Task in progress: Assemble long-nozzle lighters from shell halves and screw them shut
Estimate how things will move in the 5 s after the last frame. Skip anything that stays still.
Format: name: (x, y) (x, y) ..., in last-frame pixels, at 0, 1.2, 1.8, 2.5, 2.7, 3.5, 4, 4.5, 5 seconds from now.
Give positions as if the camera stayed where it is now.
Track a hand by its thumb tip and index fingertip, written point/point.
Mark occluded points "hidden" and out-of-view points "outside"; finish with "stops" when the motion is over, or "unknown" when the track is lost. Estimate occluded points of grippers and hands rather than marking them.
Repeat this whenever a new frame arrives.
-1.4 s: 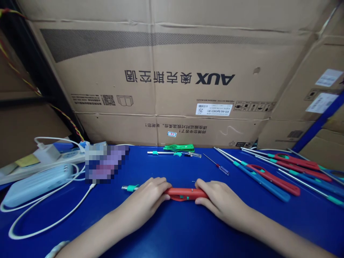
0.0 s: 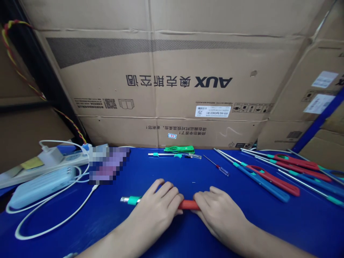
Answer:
red long-nozzle lighter: (184, 204) (190, 185) (189, 185) (190, 185) (189, 186) (187, 204) (188, 208) (185, 203) (173, 198)
left hand: (184, 205)/(181, 202) (155, 180)/(155, 181) (156, 184)/(154, 186) (152, 178)/(156, 179) (158, 180)/(161, 184) (173, 200)/(171, 206) (171, 205)/(177, 204) (171, 199)/(176, 198) (179, 200)/(184, 192)
right hand: (195, 202)/(198, 210) (202, 191)/(206, 192) (199, 191)/(201, 190) (202, 191)/(203, 191) (201, 194)/(202, 193) (197, 205)/(192, 198) (199, 214)/(195, 208) (194, 211)/(191, 204) (190, 203)/(190, 195)

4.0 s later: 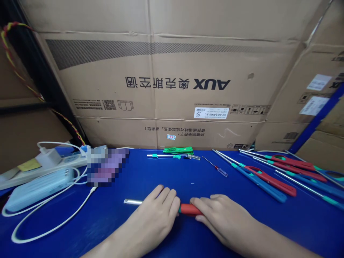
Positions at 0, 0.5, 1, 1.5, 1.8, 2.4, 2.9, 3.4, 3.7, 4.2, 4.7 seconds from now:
red long-nozzle lighter: (187, 209) (184, 205) (172, 200) (159, 202) (158, 202) (159, 202) (156, 202) (156, 203) (157, 203) (158, 206) (159, 208)
tiny metal screw: (192, 183) (192, 183) (192, 183) (193, 183) (193, 183) (193, 189) (191, 193) (192, 194) (193, 195) (195, 198) (196, 201)
left hand: (170, 207)/(175, 206) (170, 201)/(175, 199) (177, 202)/(183, 193) (173, 203)/(178, 204) (173, 203)/(178, 204) (175, 204)/(186, 199) (174, 204)/(187, 197) (174, 205)/(187, 199) (176, 206)/(187, 201) (179, 210)/(188, 204) (180, 211)/(189, 207)
right hand: (197, 215)/(194, 210) (193, 212)/(190, 206) (189, 204)/(189, 196) (197, 184)/(190, 182) (196, 185)/(193, 186) (194, 186)/(194, 192) (194, 191)/(194, 199) (196, 195)/(193, 196) (194, 196)/(193, 195) (196, 199)/(196, 198) (196, 203)/(198, 201)

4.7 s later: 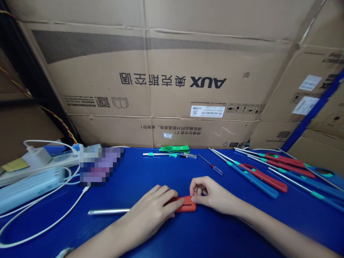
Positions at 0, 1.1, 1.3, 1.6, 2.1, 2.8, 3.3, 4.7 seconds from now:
small screwdriver with purple handle: (212, 166) (213, 166) (222, 155) (203, 178) (203, 180) (202, 183) (201, 183) (196, 186)
left hand: (175, 210)/(184, 205) (169, 206)/(180, 199) (170, 208)/(186, 202) (171, 214)/(189, 205) (171, 213)/(191, 200) (171, 213)/(191, 201) stops
right hand: (191, 201)/(193, 199) (219, 168)/(222, 169) (222, 155)/(224, 155) (208, 171)/(207, 170) unknown

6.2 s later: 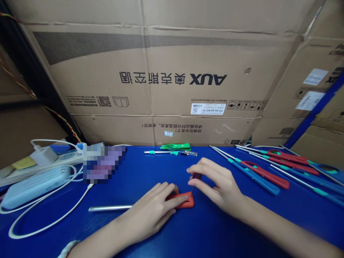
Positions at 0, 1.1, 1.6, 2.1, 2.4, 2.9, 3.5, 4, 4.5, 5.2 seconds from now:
right hand: (192, 180)/(185, 174) (194, 179)/(188, 172) (193, 175)/(187, 169) (191, 184)/(179, 169) (194, 182)/(182, 171) (197, 180)/(182, 167) (193, 183)/(184, 171) (192, 181)/(188, 178) (191, 182)/(185, 172) (195, 178)/(182, 170)

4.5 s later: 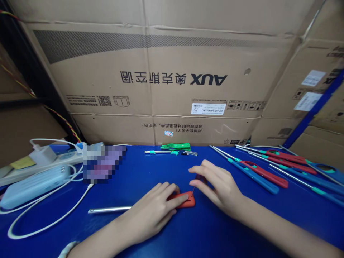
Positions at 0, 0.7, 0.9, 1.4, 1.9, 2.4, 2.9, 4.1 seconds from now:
right hand: (193, 181)/(187, 171) (197, 177)/(184, 169) (196, 178)/(188, 170) (192, 183)/(190, 182) (196, 176)/(188, 171) (192, 176)/(193, 177) (191, 174)/(196, 176) (195, 171)/(199, 174)

